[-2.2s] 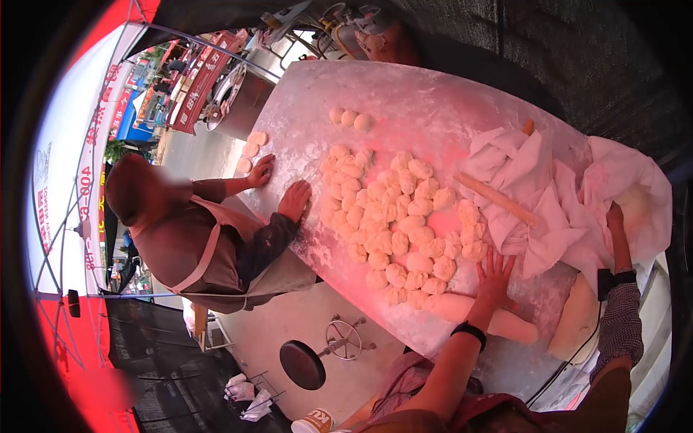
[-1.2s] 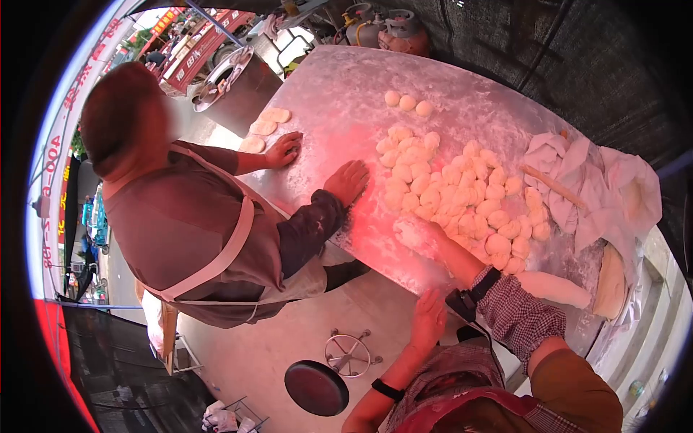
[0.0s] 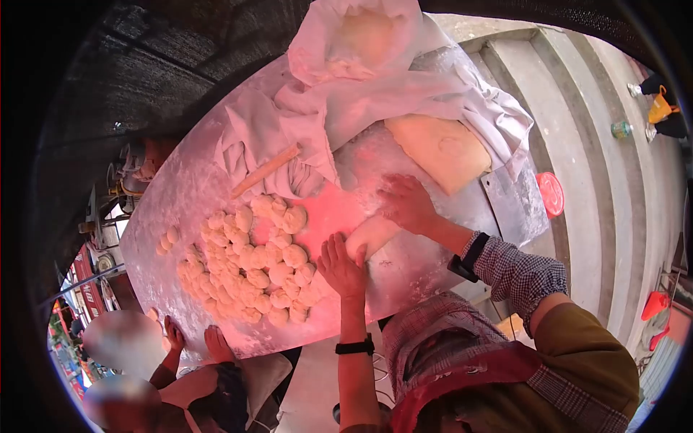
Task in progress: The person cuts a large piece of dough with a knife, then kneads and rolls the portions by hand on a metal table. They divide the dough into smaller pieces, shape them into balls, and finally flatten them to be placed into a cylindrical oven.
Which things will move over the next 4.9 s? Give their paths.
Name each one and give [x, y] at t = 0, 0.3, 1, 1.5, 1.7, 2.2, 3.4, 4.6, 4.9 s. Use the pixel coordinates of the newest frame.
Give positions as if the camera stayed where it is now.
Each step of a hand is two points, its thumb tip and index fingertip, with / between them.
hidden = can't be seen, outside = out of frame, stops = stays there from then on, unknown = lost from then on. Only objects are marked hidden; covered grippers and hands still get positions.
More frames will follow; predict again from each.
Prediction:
long dough log: [365, 239] [389, 252] [363, 263] [370, 259] [368, 261] [357, 275] [349, 280] [342, 286] [344, 284]
left hand: [368, 248]/[339, 235] [409, 255]/[375, 243] [411, 234]/[397, 214] [411, 231]/[407, 226] [411, 229]/[407, 229] [403, 246]/[388, 230] [390, 254]/[373, 245] [377, 259]/[363, 251] [375, 259]/[370, 258]
right hand: [385, 219]/[378, 199] [411, 236]/[406, 221] [399, 209]/[398, 214] [411, 211]/[412, 217] [414, 215]/[417, 219] [378, 226]/[388, 233] [370, 234]/[376, 237] [363, 243]/[368, 249] [373, 242]/[381, 245]

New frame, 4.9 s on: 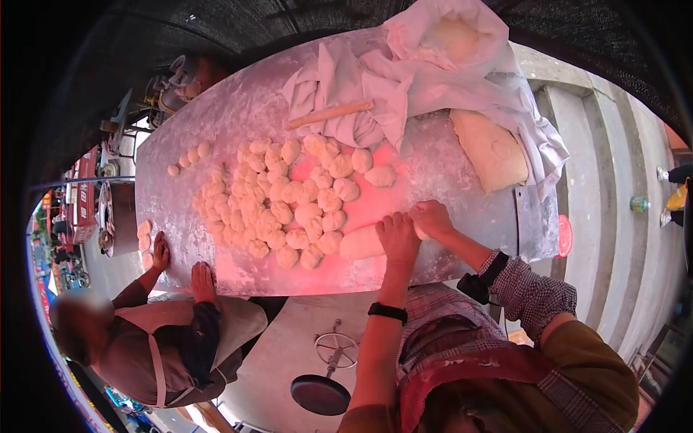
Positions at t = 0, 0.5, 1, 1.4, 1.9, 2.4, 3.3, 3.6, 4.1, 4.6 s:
long dough log: [370, 240] [367, 244] [367, 245] [361, 253] [371, 253] [372, 248] [374, 262] [375, 260] [398, 252] [401, 250]
small dough piece: hidden hidden [415, 231] [378, 208] stops
small dough piece: hidden hidden hidden hidden hidden [402, 267] [401, 166] stops
small dough piece: hidden hidden hidden hidden hidden hidden hidden [418, 254] [406, 220] [406, 220]
left hand: [409, 224]/[405, 221] [411, 238]/[398, 221] [405, 226]/[399, 226] [397, 238]/[384, 226] [394, 238]/[387, 228] [399, 227]/[392, 221] [395, 247]/[389, 238] [395, 239]/[392, 236] [405, 257]/[389, 239] [398, 253]/[391, 240]
right hand: [414, 207]/[418, 213] [398, 209]/[399, 217] [404, 215]/[411, 222] [386, 209]/[384, 199] [392, 212]/[394, 216] [385, 260]/[384, 257] [394, 221]/[397, 225] [402, 248]/[405, 252] [388, 233]/[389, 233] [395, 225]/[398, 231]

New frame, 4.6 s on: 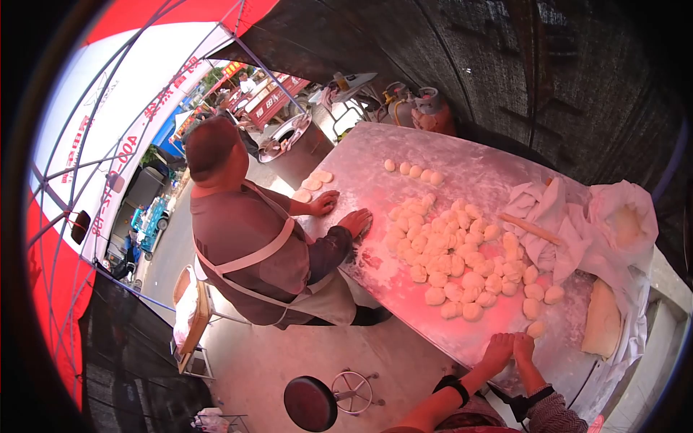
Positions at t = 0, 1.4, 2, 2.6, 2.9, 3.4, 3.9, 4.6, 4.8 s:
long dough log: [509, 351] [519, 344] [511, 349] [493, 344] [505, 342] hidden hidden hidden hidden
left hand: [507, 350]/[511, 338] [515, 356]/[518, 326] [506, 348]/[507, 343] [495, 357]/[494, 336] [511, 351]/[505, 325] [499, 356]/[500, 344] [496, 361]/[497, 355] [480, 351]/[471, 351] [480, 341]/[477, 341]
right hand: [518, 332]/[515, 339] [521, 326]/[515, 327] [517, 335]/[516, 339] [503, 334]/[505, 326] [508, 325]/[502, 329] [504, 339]/[500, 343] [506, 349]/[500, 351] [522, 342]/[526, 330] [518, 335]/[526, 318]

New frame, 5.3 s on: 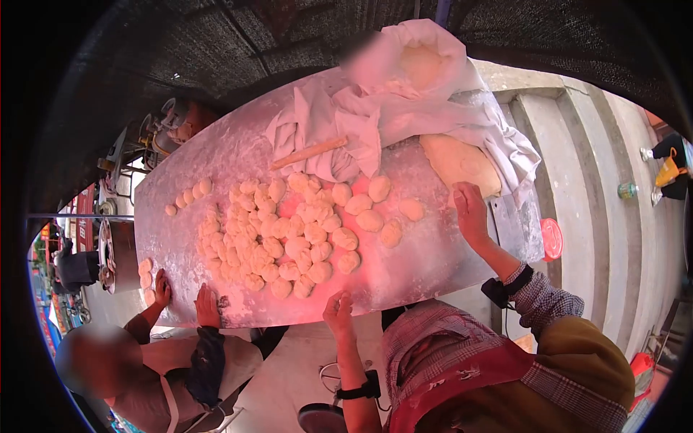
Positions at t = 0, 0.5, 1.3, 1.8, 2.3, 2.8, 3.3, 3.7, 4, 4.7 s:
small dough piece: [412, 209] [412, 209] [412, 209] [412, 209] [412, 209] [412, 209] [412, 209] [391, 191] [398, 195] [398, 195]
left hand: [347, 293]/[347, 291] [511, 262]/[507, 247] [492, 218]/[481, 199] [417, 191]/[451, 191] [423, 211]/[455, 211] [444, 229]/[455, 235] [377, 264]/[375, 250] [383, 258]/[377, 242] [383, 257]/[376, 240] [387, 263]/[376, 244]
right hand: [455, 194]/[456, 185] [451, 122]/[449, 119] [444, 108]/[434, 109] [396, 115]/[382, 111] [353, 126]/[351, 119] [394, 158]/[391, 162] [428, 235]/[435, 211] [388, 200]/[382, 180] [409, 179]/[403, 161] [409, 93]/[408, 91]

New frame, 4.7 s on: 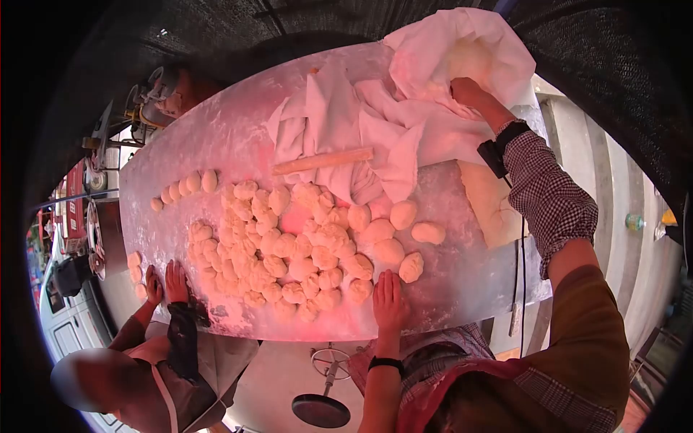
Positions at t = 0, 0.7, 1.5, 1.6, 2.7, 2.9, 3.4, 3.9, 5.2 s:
small dough piece: [428, 233] [428, 248] [453, 266] stops
left hand: [402, 293]/[393, 274] [401, 290]/[394, 272] [399, 292]/[395, 276] [400, 292]/[395, 276] [423, 296]/[419, 295] [417, 300]/[403, 301] [413, 304]/[400, 295] [413, 312]/[396, 296] [373, 354]/[364, 345]
right hand: [451, 92]/[450, 89] [427, 256]/[422, 245] [514, 226]/[520, 212] [515, 219]/[521, 208] [427, 308]/[427, 303] [452, 319]/[447, 319] [440, 295]/[442, 291] [443, 274]/[445, 273] [533, 146]/[542, 133]

